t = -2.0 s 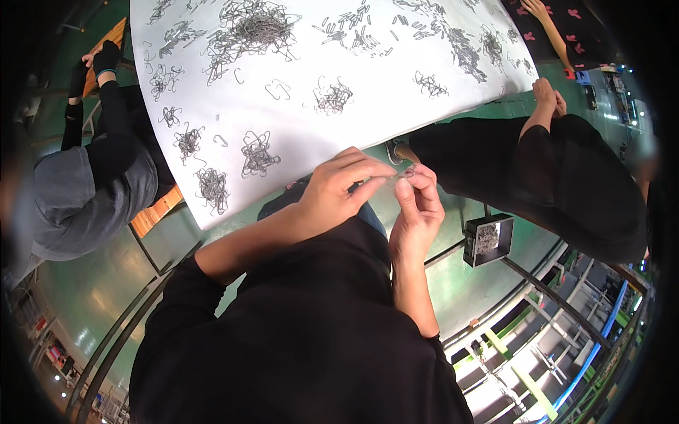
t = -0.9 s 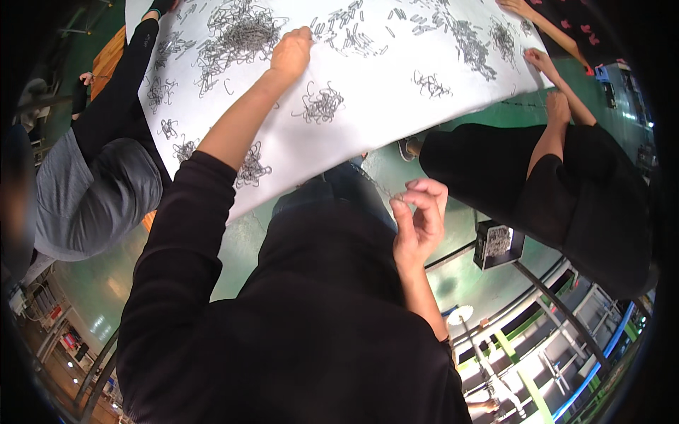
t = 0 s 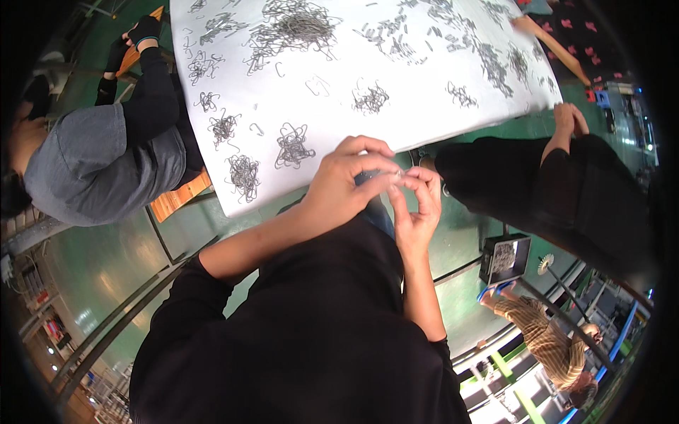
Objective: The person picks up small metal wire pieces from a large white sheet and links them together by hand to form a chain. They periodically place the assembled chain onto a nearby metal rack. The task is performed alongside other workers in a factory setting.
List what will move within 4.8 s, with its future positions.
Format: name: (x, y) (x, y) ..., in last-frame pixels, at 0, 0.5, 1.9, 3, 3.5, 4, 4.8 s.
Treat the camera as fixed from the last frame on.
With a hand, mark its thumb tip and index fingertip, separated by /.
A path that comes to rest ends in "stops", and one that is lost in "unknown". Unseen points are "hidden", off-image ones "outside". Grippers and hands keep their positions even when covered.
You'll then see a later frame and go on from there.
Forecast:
linked wire chain: (388, 178) hidden (427, 180) (412, 173) (401, 174) hidden hidden
left hand: (388, 178)/(394, 170) (381, 190)/(387, 180) (408, 173)/(417, 164) (416, 140)/(416, 136) (403, 178)/(408, 169) (398, 190)/(402, 178) (399, 183)/(397, 175)
right hand: (393, 183)/(397, 180) (331, 89)/(334, 89) (437, 186)/(442, 186) (420, 175)/(425, 174) (406, 180)/(410, 177) (348, 66)/(349, 65) (307, 70)/(306, 70)

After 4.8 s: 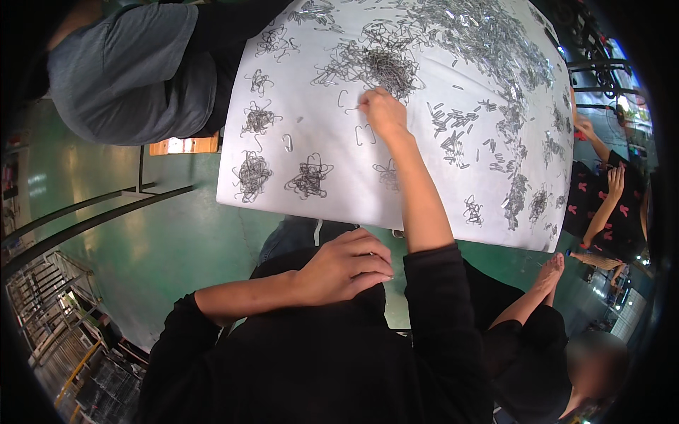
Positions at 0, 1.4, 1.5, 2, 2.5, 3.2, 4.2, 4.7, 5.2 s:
linked wire chain: hidden (395, 263) (376, 255) (364, 255) (372, 250) hidden (375, 293) (387, 331) outside
left hand: (384, 280)/(387, 274) (414, 262)/(422, 258) (425, 205)/(431, 202) (443, 143)/(443, 139) (420, 261)/(424, 255) (379, 314)/(387, 314) (391, 346)/(401, 351) (397, 400)/(409, 408) (397, 412)/(411, 417)
right hand: (365, 109)/(364, 109) (419, 296)/(426, 301) (419, 298)/(426, 303) (406, 295)/(418, 298) (391, 290)/(399, 292) (402, 208)/(404, 203) (427, 360)/(430, 356) (406, 412)/(408, 413) outside

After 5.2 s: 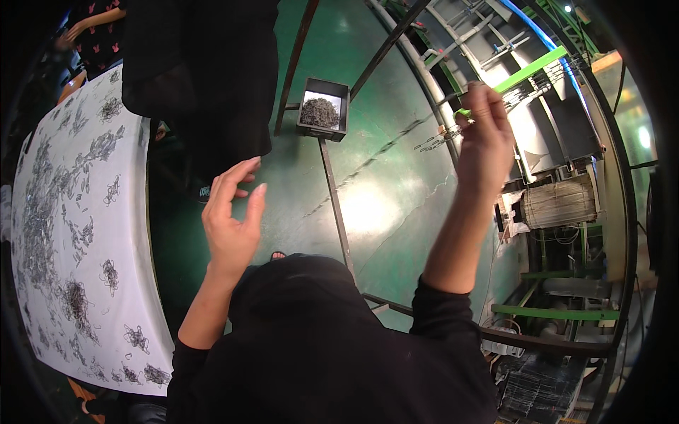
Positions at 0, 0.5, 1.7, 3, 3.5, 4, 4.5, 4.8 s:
linked wire chain: (387, 146) (471, 120) (478, 119) (478, 119) hidden hidden hidden hidden
linked wire chain: hidden hidden hidden (393, 162) (337, 176) (201, 216) (168, 229) (156, 233)
left hand: (259, 189)/(256, 162) (219, 187)/(215, 169) (208, 209)/(206, 196) (213, 237)/(212, 227) (192, 262)/(189, 253) (99, 270)/(91, 265) (110, 236)/(104, 223) (88, 288)/(76, 286)
right hand: (475, 86)/(471, 83) (574, 50)/(570, 50) (549, 96)/(547, 97) (396, 159)/(398, 161) (348, 166)/(351, 164) (213, 205)/(214, 201) (172, 224)/(173, 222) (163, 224)/(163, 222)

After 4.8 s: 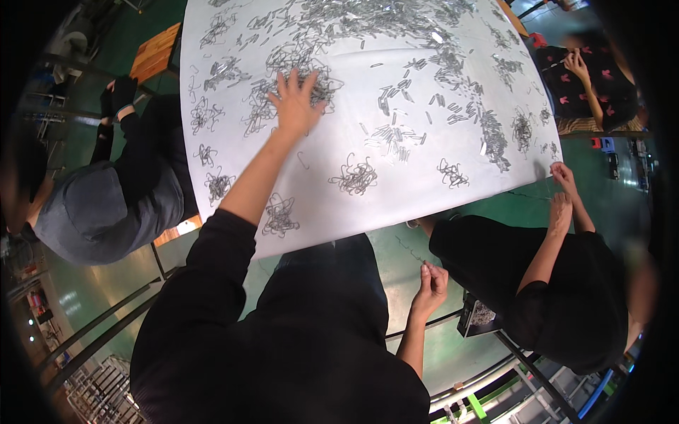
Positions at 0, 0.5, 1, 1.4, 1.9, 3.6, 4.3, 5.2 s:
linked wire chain: (412, 252) (406, 253) (402, 258) (396, 254) (404, 254) (365, 274) hidden hidden
tangled pile of wire hooks: (297, 91) (311, 107) (296, 89) (298, 92) stops
left hand: (323, 107)/(323, 83) (301, 92)/(307, 75) (310, 123)/(311, 99) (328, 141)/(329, 117) (348, 131)/(349, 125) (357, 279)/(363, 276) (347, 278)/(353, 273) (350, 287)/(356, 284)
right hand: (423, 267)/(424, 266) (415, 262)/(416, 259) (407, 266)/(410, 263) (408, 266)/(410, 263) (413, 265)/(416, 263) (371, 270)/(376, 264) (357, 139)/(366, 141) (387, 283)/(390, 279)

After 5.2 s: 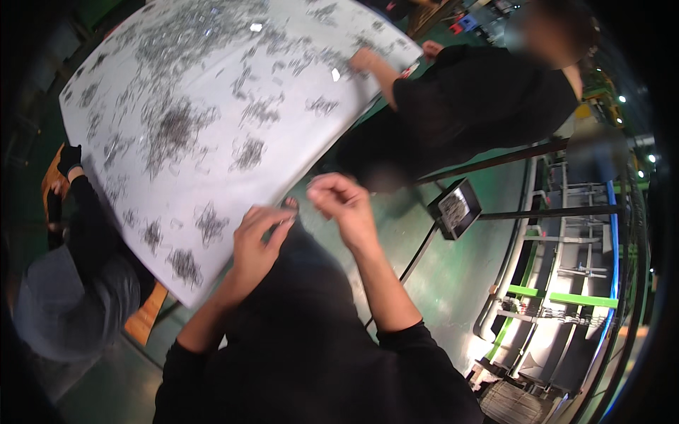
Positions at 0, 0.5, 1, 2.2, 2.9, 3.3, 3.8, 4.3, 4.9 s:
linked wire chain: hidden (310, 202) (323, 187) (289, 204) (280, 208) (275, 210) (295, 198) (308, 183) (299, 191)
left hand: (288, 222)/(290, 214) (311, 204)/(314, 193) (272, 140)/(272, 132) (287, 202)/(288, 193) (284, 211)/(284, 202) (279, 210)/(280, 200) (297, 204)/(298, 187) (263, 124)/(255, 125) (292, 156)/(294, 153)
right hand: (311, 190)/(311, 187) (324, 199)/(324, 198) (331, 194)/(338, 188) (292, 210)/(294, 205) (213, 152)/(217, 151) (287, 181)/(287, 179) (304, 190)/(308, 188) (319, 183)/(324, 182) (303, 191)/(309, 190)

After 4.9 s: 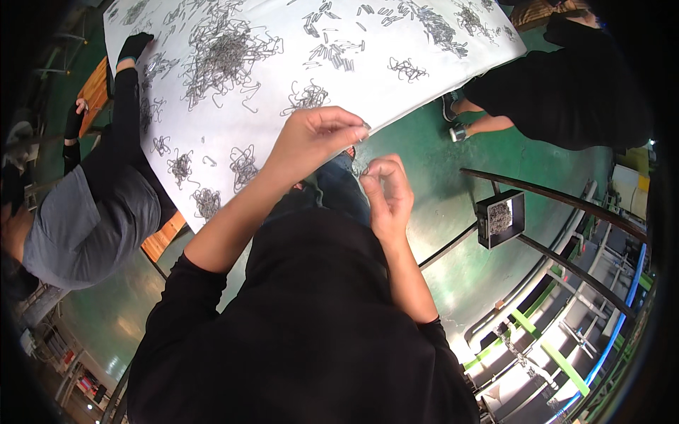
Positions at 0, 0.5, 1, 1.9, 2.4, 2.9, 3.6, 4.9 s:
linked wire chain: (354, 174) (337, 178) (332, 181) (322, 187) (371, 170) (374, 157) (352, 178) (293, 192)
left hand: (359, 131)/(362, 126) (337, 181)/(342, 173) (331, 197)/(334, 189) (332, 189)/(340, 177) (344, 146)/(348, 129) (314, 69)/(312, 64) (356, 164)/(362, 158) (312, 192)/(316, 183)
right hand: (360, 175)/(366, 176) (341, 181)/(348, 176) (262, 90)/(262, 87) (354, 186)/(354, 184) (386, 173)/(392, 170) (396, 169)/(403, 168) (358, 177)/(363, 175) (268, 81)/(268, 86)

